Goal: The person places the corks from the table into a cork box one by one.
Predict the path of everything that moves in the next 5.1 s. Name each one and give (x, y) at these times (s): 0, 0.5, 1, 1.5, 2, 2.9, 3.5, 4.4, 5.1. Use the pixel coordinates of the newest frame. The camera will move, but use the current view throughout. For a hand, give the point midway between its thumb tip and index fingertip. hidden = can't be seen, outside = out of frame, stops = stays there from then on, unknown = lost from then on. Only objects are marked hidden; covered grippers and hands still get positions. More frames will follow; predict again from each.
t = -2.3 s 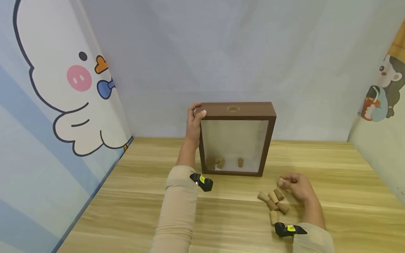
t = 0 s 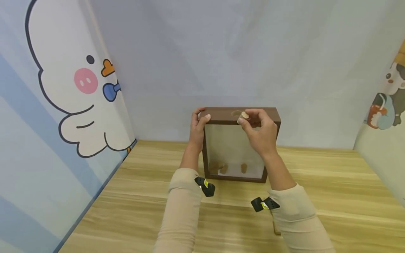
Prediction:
light tan cork: (244, 116) (239, 109) (237, 126) (230, 170) stops
brown cork: (283, 202) (283, 202) (283, 202) (283, 202) (283, 202) (283, 202) (282, 201) (276, 164) (258, 132)
right hand: (238, 117) (234, 109) (235, 109) (248, 125) (266, 151) (276, 188) (274, 196) (267, 161) (251, 132)

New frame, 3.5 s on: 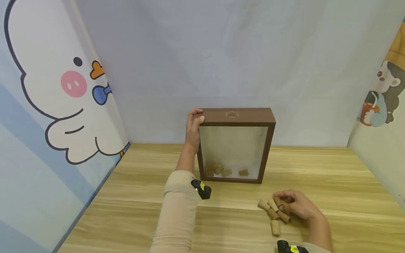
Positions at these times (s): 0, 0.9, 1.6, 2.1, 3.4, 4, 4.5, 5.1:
brown cork: (278, 202) (271, 165) (253, 133) (240, 110) (236, 173) stops
right hand: (270, 197) (263, 162) (246, 133) (234, 111) (241, 132) (253, 161) (257, 174) (258, 191)

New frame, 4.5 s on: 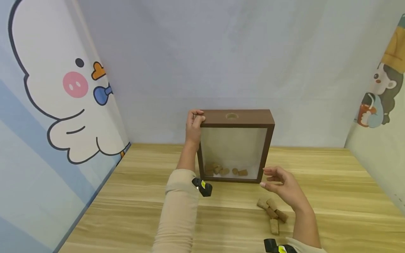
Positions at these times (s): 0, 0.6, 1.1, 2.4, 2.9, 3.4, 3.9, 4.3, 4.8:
tan cork: (263, 204) (263, 204) (261, 205) (260, 165) (246, 143) (238, 114) (232, 113) (231, 115) hidden
right hand: (256, 173) (257, 190) (252, 199) (252, 163) (240, 143) (236, 116) (229, 112) (228, 114) (249, 132)

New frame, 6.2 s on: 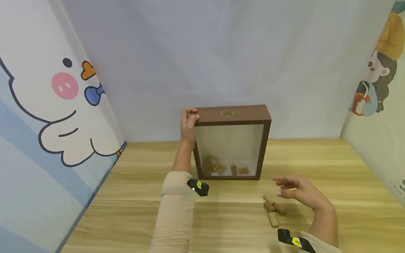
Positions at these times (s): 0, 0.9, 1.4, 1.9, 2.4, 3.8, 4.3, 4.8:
brown cork: (280, 208) (279, 207) (277, 187) (266, 170) (258, 148) (229, 109) (232, 165) (232, 165)
right hand: (268, 181) (273, 201) (269, 181) (260, 164) (251, 146) (225, 110) (227, 110) (240, 138)

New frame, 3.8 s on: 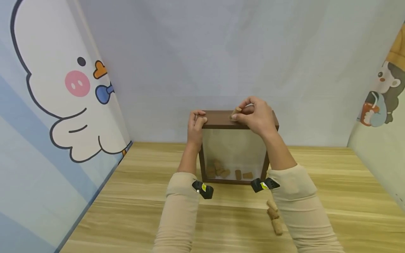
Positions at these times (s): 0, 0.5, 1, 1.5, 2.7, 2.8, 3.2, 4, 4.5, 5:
brown cork: (236, 113) (237, 169) stops
pale cork: (272, 205) (272, 205) (272, 205) (272, 205) (273, 204) (273, 204) (274, 204) (276, 187) (274, 165) (270, 149)
right hand: (232, 114) (235, 114) (247, 142) (254, 170) (269, 200) (268, 200) (268, 200) (270, 182) (267, 163) (263, 150)

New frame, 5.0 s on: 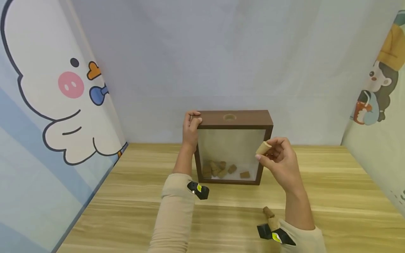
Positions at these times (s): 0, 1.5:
pale cork: (263, 148) (229, 113)
right hand: (257, 149) (225, 113)

